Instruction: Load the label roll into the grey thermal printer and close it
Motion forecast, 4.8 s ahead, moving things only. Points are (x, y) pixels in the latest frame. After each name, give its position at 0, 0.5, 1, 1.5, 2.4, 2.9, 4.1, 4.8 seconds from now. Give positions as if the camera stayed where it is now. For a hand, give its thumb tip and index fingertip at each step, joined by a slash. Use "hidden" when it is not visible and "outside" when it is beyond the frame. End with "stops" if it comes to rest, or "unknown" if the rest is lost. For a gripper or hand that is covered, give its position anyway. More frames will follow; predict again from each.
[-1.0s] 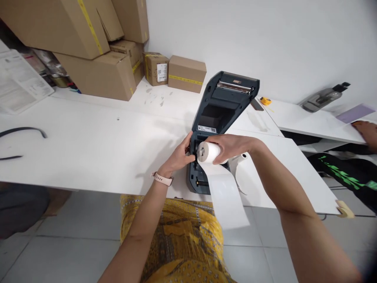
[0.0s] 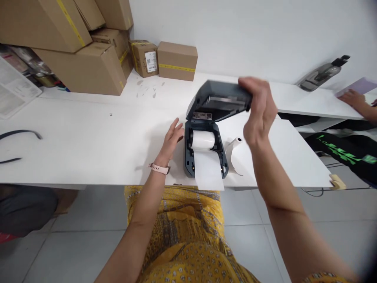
grey thermal printer with hinged lid: (209, 126) (206, 146) (206, 147) (204, 146) (207, 145) (207, 145) (213, 139) (209, 116)
left hand: (185, 130)/(179, 117) (201, 173)/(209, 157) (197, 180)/(204, 165) (197, 175)/(205, 163) (210, 177)/(210, 195) (174, 174)/(186, 176) (185, 148)/(191, 129) (193, 143)/(190, 120)
right hand: (254, 99)/(232, 86) (208, 180)/(206, 165) unknown

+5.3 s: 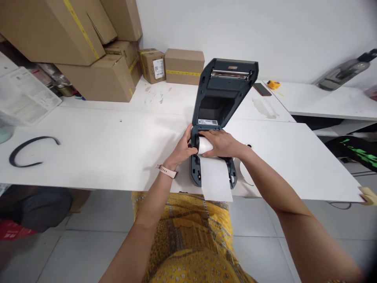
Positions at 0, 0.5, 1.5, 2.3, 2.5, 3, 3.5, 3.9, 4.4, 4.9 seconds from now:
grey thermal printer with hinged lid: (214, 123) (214, 123) (214, 123) (214, 123) (214, 123) (214, 123) (214, 123) (217, 149) (214, 152) (221, 143)
wide white label roll: (209, 145) (259, 134) (239, 126) stops
narrow white label roll: (249, 148) (249, 148) (249, 148) (211, 145) (208, 149) stops
left hand: (200, 150)/(193, 121) (199, 150)/(192, 122) (200, 150)/(193, 123) (203, 150)/(196, 124) (203, 150)/(198, 124) (204, 150)/(199, 125) (202, 144)/(200, 127) (183, 127)/(185, 123) (197, 164)/(196, 147) (190, 157)/(195, 149)
right hand: (203, 153)/(198, 133) (290, 131)/(267, 106) (251, 145)/(247, 137) (209, 151)/(208, 144) (206, 153)/(207, 149) (206, 153)/(207, 152) (269, 42)/(249, 43) (248, 167)/(227, 151) (237, 180)/(227, 159) (276, 133)/(263, 105)

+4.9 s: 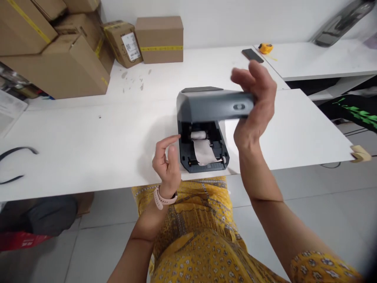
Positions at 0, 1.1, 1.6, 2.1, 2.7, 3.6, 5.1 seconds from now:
grey thermal printer with hinged lid: (207, 124) (204, 115) (206, 113) (206, 114) (202, 136) (203, 133) (207, 134)
left hand: (172, 145)/(177, 135) (197, 131)/(197, 138) (196, 135)/(196, 132) (200, 136)/(198, 136) (187, 157)/(172, 133) (188, 175)/(188, 175) (187, 172)/(179, 151)
right hand: (262, 101)/(245, 67) (258, 59)/(222, 65) (262, 51)/(223, 68) (264, 50)/(224, 71) (227, 156)/(214, 151) (224, 155)/(217, 142) (234, 165)/(237, 136)

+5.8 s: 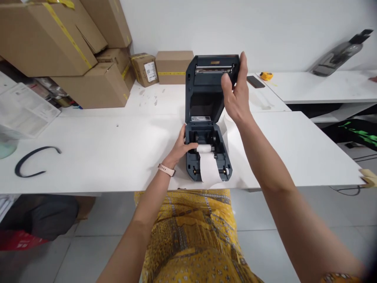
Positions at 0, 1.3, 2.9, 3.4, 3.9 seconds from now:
wide white label roll: (232, 120) (232, 120) (239, 118) (202, 145) (201, 142)
narrow white label roll: (204, 149) (220, 144) (247, 144) stops
left hand: (199, 143)/(186, 124) (193, 147)/(189, 123) stops
right hand: (225, 80)/(245, 45) (221, 149)/(213, 143) (234, 136)/(224, 123) (205, 155)/(201, 142) (202, 152)/(193, 139)

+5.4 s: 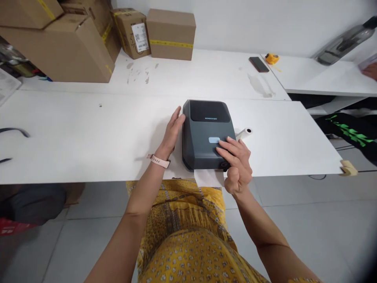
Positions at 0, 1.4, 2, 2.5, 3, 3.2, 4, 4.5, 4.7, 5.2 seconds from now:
right hand: (223, 169)/(211, 147) (224, 170)/(218, 156) (235, 175)/(226, 154) (221, 162)/(211, 148) (221, 153)/(210, 147) (219, 150)/(210, 147) (227, 167)/(222, 144) (218, 171)/(231, 141) (211, 174)/(233, 139) (213, 171)/(230, 142)

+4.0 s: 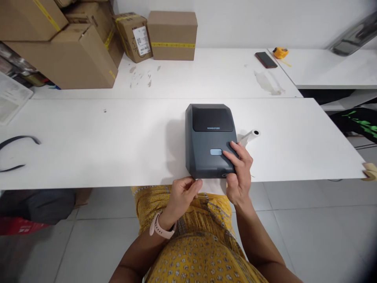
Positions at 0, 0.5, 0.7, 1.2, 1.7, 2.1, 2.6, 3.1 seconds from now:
grey thermal printer with hinged lid: (211, 141) (212, 140) (212, 141) (212, 141) (213, 141) (217, 133) (209, 106) (209, 104)
left hand: (203, 180)/(195, 197) (204, 187)/(195, 201) (204, 187)/(195, 199) (198, 183)/(192, 186) (206, 187)/(184, 157) (189, 178)/(186, 158) (188, 177)/(186, 162) (188, 178)/(186, 163)
right hand: (232, 174)/(227, 150) (223, 177)/(237, 145) (216, 180)/(239, 143) (218, 177)/(236, 145) (218, 176)/(236, 147) (240, 158)/(260, 118) (275, 15)/(252, 19) (219, 76)/(213, 70)

